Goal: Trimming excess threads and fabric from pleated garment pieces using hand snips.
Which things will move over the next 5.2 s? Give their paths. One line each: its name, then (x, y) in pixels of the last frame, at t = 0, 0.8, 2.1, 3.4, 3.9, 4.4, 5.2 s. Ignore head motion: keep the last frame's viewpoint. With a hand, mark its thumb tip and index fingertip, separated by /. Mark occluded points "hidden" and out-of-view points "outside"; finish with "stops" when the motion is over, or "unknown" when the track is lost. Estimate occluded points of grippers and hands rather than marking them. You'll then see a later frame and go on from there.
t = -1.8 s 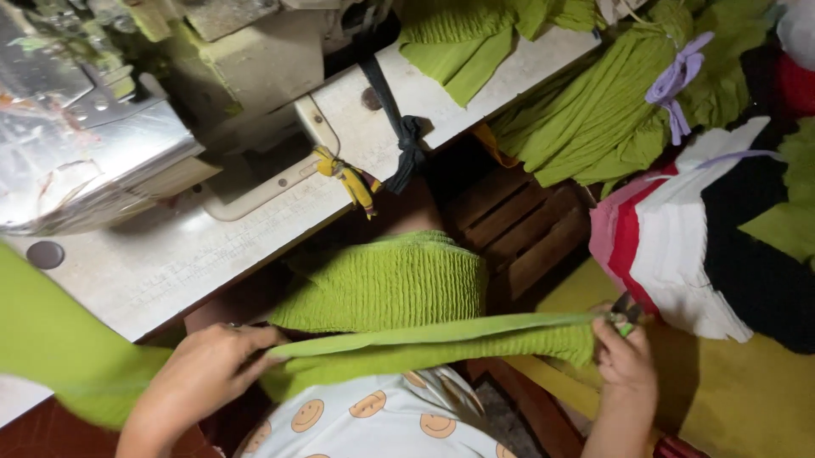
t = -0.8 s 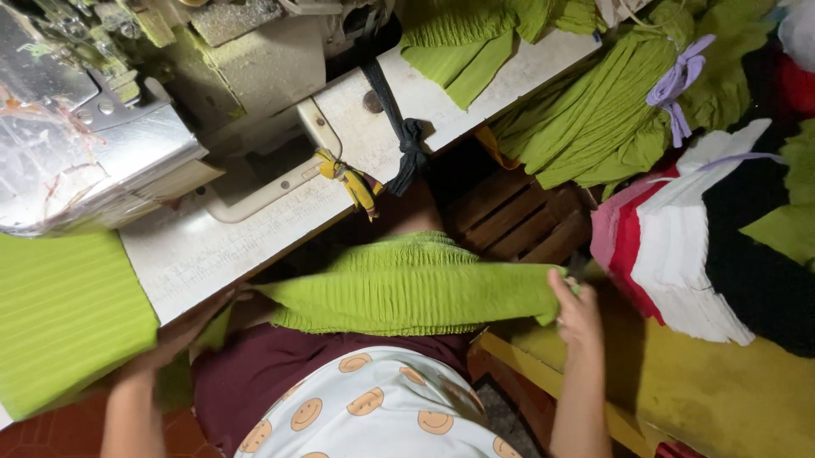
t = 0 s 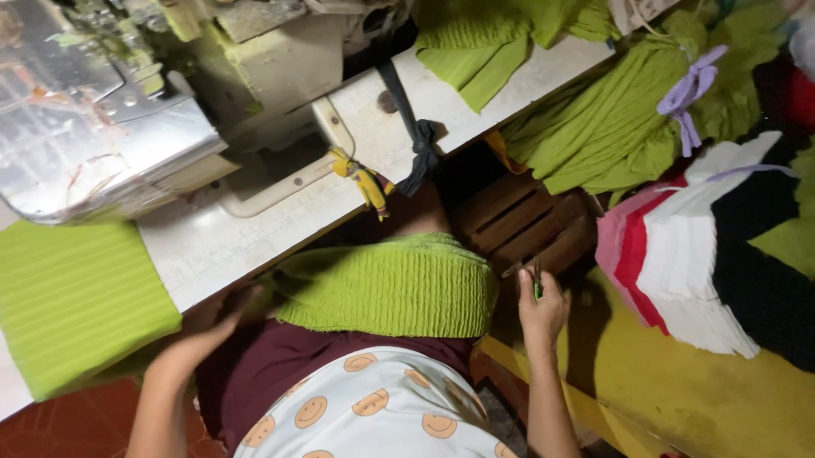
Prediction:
green-handled thread snips: (537, 282) (347, 316) (426, 280) (607, 312) (498, 287) (308, 291) (613, 311)
green pleated fabric strip: (386, 293) (415, 284) hidden hidden hidden hidden hidden
green pleated fabric strip: (79, 303) (109, 333) (375, 291) hidden hidden hidden hidden
green pleated fabric strip: hidden hidden (82, 298) (429, 305) (390, 297) (407, 285) (417, 267)
green pleated fabric strip: hidden hidden hidden (92, 309) (92, 309) (77, 305) (449, 315)
left hand: (255, 290)/(252, 283) (306, 334)/(288, 358) (273, 303)/(264, 293) (303, 294)/(300, 290) (269, 325)/(281, 286) (277, 314)/(278, 297) (334, 317)/(327, 318)
right hand: (519, 275)/(528, 271) (326, 337)/(325, 291) (420, 277)/(425, 262) (583, 298)/(583, 309) (476, 283)/(491, 270) (305, 297)/(323, 292) (589, 299)/(589, 309)

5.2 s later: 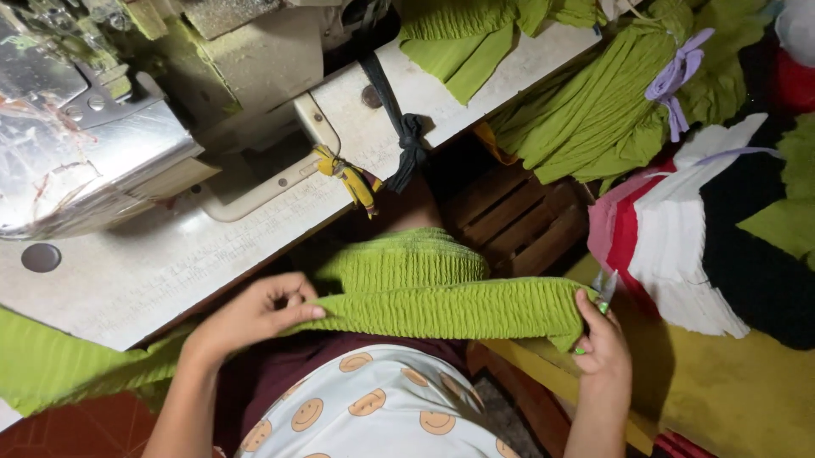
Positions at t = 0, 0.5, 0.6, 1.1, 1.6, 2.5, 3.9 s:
green-handled thread snips: (602, 298) (521, 280) (472, 278) (298, 295) (444, 305) (533, 291) (338, 301)
green pleated fabric strip: (439, 309) (391, 291) (375, 289) (402, 279) (389, 273) hidden hidden
green pleated fabric strip: (57, 363) (57, 363) (54, 334) (2, 330) (137, 336) (389, 303) (411, 277)
left hand: (322, 316)/(316, 318) (291, 302)/(280, 290) (243, 315)/(253, 306) (270, 311)/(258, 300) (337, 350)/(310, 331) (279, 326)/(246, 323) (280, 335)/(274, 351)
right hand: (579, 287)/(580, 297) (502, 276)/(522, 269) (449, 280)/(469, 262) (304, 304)/(311, 289) (416, 314)/(414, 318) (514, 280)/(516, 284) (322, 310)/(325, 284)

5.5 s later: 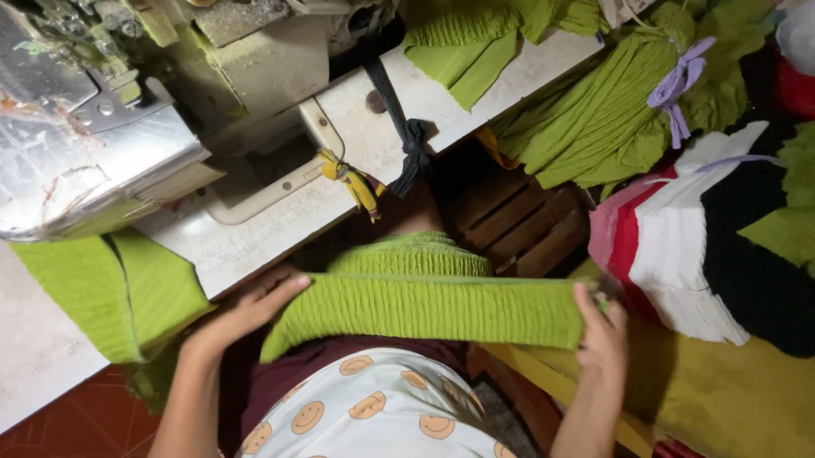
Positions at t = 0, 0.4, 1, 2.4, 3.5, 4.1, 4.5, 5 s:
green-handled thread snips: (601, 299) (527, 283) (298, 305) (335, 402) (563, 285) (560, 280) (500, 278) (281, 306)
green pleated fabric strip: (427, 312) (396, 291) (399, 284) (384, 294) hidden hidden hidden hidden
green pleated fabric strip: (108, 290) (108, 290) (70, 293) (246, 337) (400, 300) (395, 298) (376, 296) (400, 285)
green pleated fabric strip: hidden hidden hidden (63, 314) (63, 314) (63, 314) (63, 314) outside
left hand: (306, 285)/(301, 273) (217, 327)/(268, 301) (226, 340)/(239, 320) (309, 391)/(324, 385) (301, 265)/(296, 265) (305, 263)/(298, 272) (271, 301)/(268, 317) (270, 319)/(256, 335)
right hand: (578, 283)/(584, 285) (511, 276)/(521, 279) (303, 318)/(310, 297) (318, 440)/(298, 369) (541, 280)/(537, 284) (538, 279)/(537, 280) (483, 277)/(492, 262) (287, 325)/(296, 300)

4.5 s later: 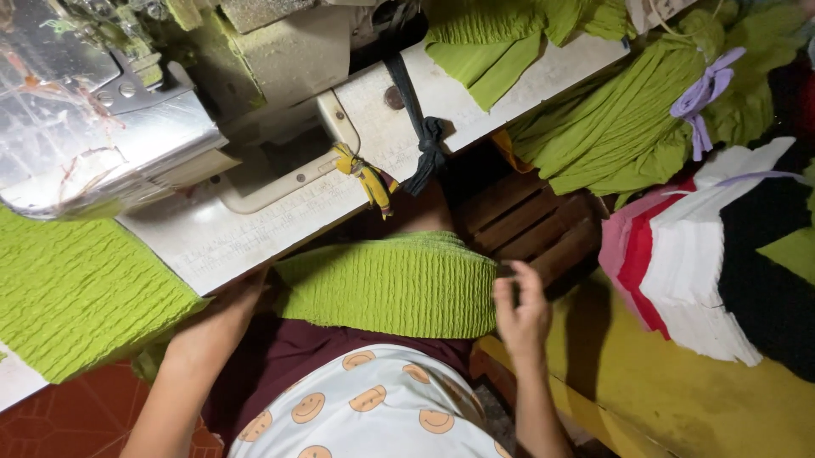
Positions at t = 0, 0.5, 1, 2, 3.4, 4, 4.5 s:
green-handled thread snips: (512, 282) (293, 297) (297, 301) (612, 317) (293, 309) (304, 306) (391, 332)
green pleated fabric strip: (386, 293) (412, 282) (413, 282) (408, 270) hidden hidden hidden
green pleated fabric strip: (83, 293) (33, 297) (48, 298) (446, 326) (411, 289) (412, 287) (401, 283)
green pleated fabric strip: hidden hidden hidden (73, 315) (38, 280) (57, 282) (62, 292)
left hand: (283, 291)/(279, 307) (282, 308)/(267, 323) (287, 314)/(273, 313) (319, 327)/(313, 326) (244, 331)/(255, 302) (275, 317)/(273, 310) (324, 386)/(347, 349)
right hand: (495, 280)/(505, 266) (297, 316)/(308, 291) (301, 317)/(312, 292) (583, 316)/(588, 317) (295, 327)/(309, 305) (308, 320)/(316, 299) (377, 362)/(372, 356)

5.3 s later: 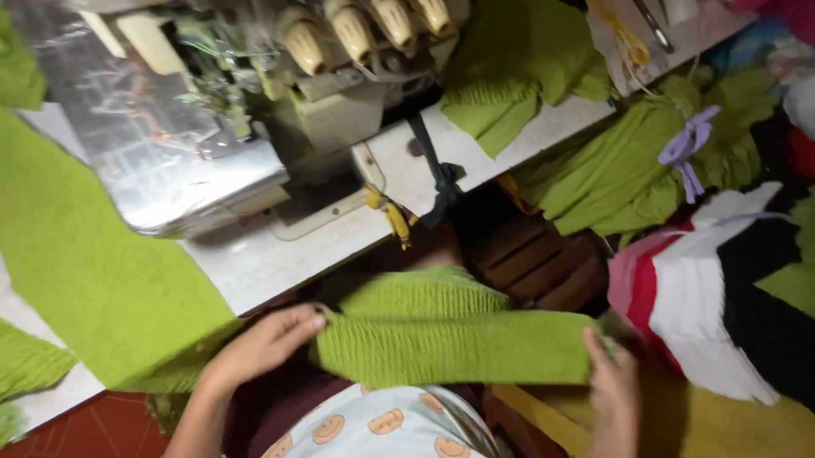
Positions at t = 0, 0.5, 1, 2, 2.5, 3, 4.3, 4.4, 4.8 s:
green-handled thread snips: (609, 345) (554, 334) (369, 320) (622, 363) (548, 329) (558, 324) (385, 328) (451, 337) (560, 326)
green pleated fabric strip: (452, 349) (411, 321) (418, 308) (410, 315) hidden hidden hidden hidden hidden
green pleated fabric strip: (108, 286) (108, 286) (112, 305) (456, 372) (427, 325) (418, 325) (404, 310) (394, 315) (427, 317)
green pleated fabric strip: hidden hidden hidden (161, 294) (161, 294) (134, 293) (149, 289) (147, 293) (149, 298)
left hand: (322, 328)/(311, 332) (288, 284)/(310, 296) (294, 329)/(281, 336) (331, 402)/(307, 395) (356, 304)/(359, 288) (249, 351)/(246, 371) (286, 344)/(266, 365) (293, 342)/(273, 365) (286, 323)/(274, 352)
right hand: (592, 330)/(592, 341) (543, 325)/(544, 325) (368, 326)/(375, 308) (585, 368)/(591, 369) (535, 320)/(542, 336) (533, 321)/(556, 307) (394, 336)/(385, 323) (444, 342)/(435, 341) (551, 329)/(537, 320)

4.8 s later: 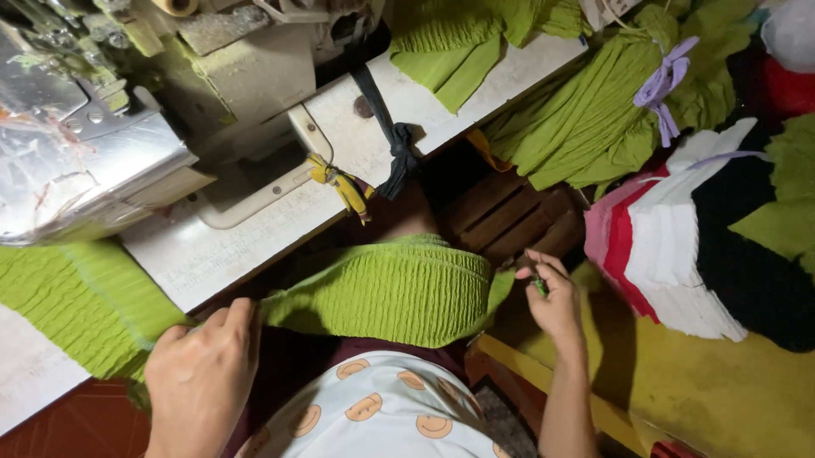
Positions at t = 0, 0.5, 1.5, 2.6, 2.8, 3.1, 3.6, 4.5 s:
green-handled thread snips: (539, 282) (492, 293) (292, 313) (555, 284) (559, 285) (528, 286) (323, 311) (311, 298)
green pleated fabric strip: (83, 299) (73, 302) (31, 295) (405, 302) (403, 303) (392, 299) (401, 286) (405, 284)
left hand: (247, 310)/(237, 342) (213, 317)/(213, 355) (260, 341)/(233, 364) (275, 257)/(283, 274) (228, 281)/(255, 264) (271, 317)/(276, 282) (238, 335)/(253, 324) (279, 335)/(274, 336)
right hand: (530, 287)/(516, 279) (478, 289)/(481, 284) (295, 326)/(299, 307) (530, 276)/(542, 282) (531, 272)/(535, 282) (507, 279)/(527, 270) (328, 321)/(332, 301) (312, 311)/(317, 291)

